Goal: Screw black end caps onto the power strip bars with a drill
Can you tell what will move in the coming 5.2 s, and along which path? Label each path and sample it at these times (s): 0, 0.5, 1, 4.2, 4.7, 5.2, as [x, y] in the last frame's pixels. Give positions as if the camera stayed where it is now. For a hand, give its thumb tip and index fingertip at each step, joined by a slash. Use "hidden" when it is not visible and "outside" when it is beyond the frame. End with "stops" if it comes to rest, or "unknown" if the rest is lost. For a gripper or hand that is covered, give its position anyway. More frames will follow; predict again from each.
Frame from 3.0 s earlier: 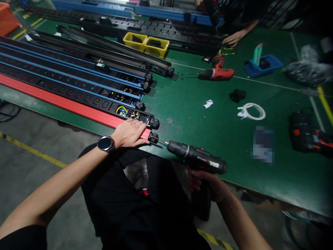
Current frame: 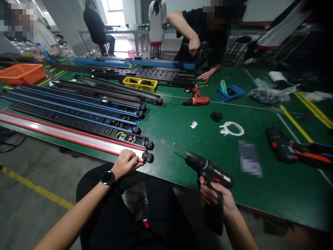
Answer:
black cordless drill: [211, 174] [210, 173] [211, 172] [208, 169] [204, 167] [205, 169]
left hand: [140, 164]/[139, 159] [146, 162]/[147, 149] [144, 164]/[147, 152] [87, 148]/[80, 141] [88, 147]/[82, 140] [89, 145]/[83, 138]
right hand: [211, 183]/[203, 182] [211, 182]/[204, 181] [212, 181]/[205, 181] [212, 180]/[206, 184] [208, 177]/[204, 178] [208, 177]/[204, 178]

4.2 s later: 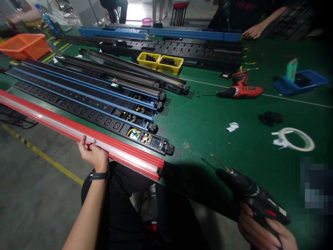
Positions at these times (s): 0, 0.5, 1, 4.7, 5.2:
black cordless drill: [255, 199] [255, 199] [255, 202] [267, 209] [267, 209]
red power strip bar: [81, 135] [84, 135] [84, 135] [94, 139] [80, 142]
left hand: [93, 146]/[85, 136] [93, 145]/[86, 136] [95, 143]/[88, 134] [97, 141]/[92, 135] unknown
right hand: [263, 219]/[249, 217] [263, 218]/[252, 215] [263, 218]/[251, 214] [274, 225]/[252, 218] [272, 226]/[251, 218]

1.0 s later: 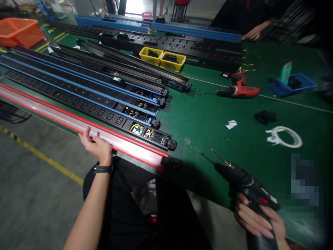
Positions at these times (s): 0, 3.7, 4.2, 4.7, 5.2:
black cordless drill: [252, 192] [263, 198] [263, 198] [266, 201] [270, 205]
red power strip bar: [86, 129] [96, 134] [84, 135] [57, 139] [61, 138]
right hand: [259, 206]/[248, 203] [269, 212]/[249, 207] [266, 213]/[248, 207] unknown

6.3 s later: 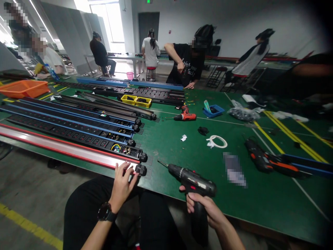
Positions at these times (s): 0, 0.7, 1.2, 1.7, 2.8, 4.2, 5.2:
black cordless drill: [195, 184] [199, 176] [185, 174] [183, 173] [178, 171] stops
red power strip bar: [72, 151] [74, 150] [70, 148] [62, 144] [72, 145] [98, 155] [81, 149]
left hand: [136, 174]/[136, 172] [112, 164]/[99, 157] [97, 157]/[86, 154] [95, 154]/[84, 150] [99, 152]/[88, 147] [122, 170]/[121, 163] [125, 163]/[122, 163]
right hand: [190, 194]/[185, 192] [191, 182]/[191, 175] [191, 179]/[188, 167] [191, 179]/[187, 166] [187, 180]/[183, 166] [185, 182]/[185, 170] [183, 179]/[183, 169]

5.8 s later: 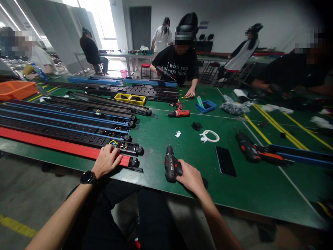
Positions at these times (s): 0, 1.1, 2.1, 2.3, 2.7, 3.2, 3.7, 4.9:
black cordless drill: [171, 167] [172, 168] [178, 167] [179, 167] [179, 166] [174, 170] [167, 173] [167, 172]
red power strip bar: [69, 148] [75, 146] [65, 145] [68, 146] [72, 146] [64, 144] stops

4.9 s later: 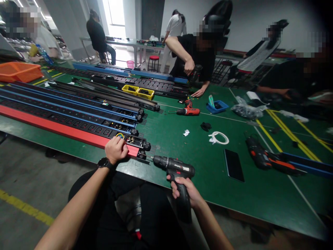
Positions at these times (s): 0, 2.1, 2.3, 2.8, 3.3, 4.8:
black cordless drill: [177, 171] hidden [179, 171] [183, 173] [207, 171] [209, 170]
red power strip bar: [72, 133] [74, 132] [74, 132] [75, 132] [82, 134] [88, 136]
left hand: [125, 145]/[124, 147] [138, 159]/[131, 149] [138, 159]/[131, 148] [145, 155]/[146, 152] [165, 153]/[162, 155] [135, 153]/[136, 146]

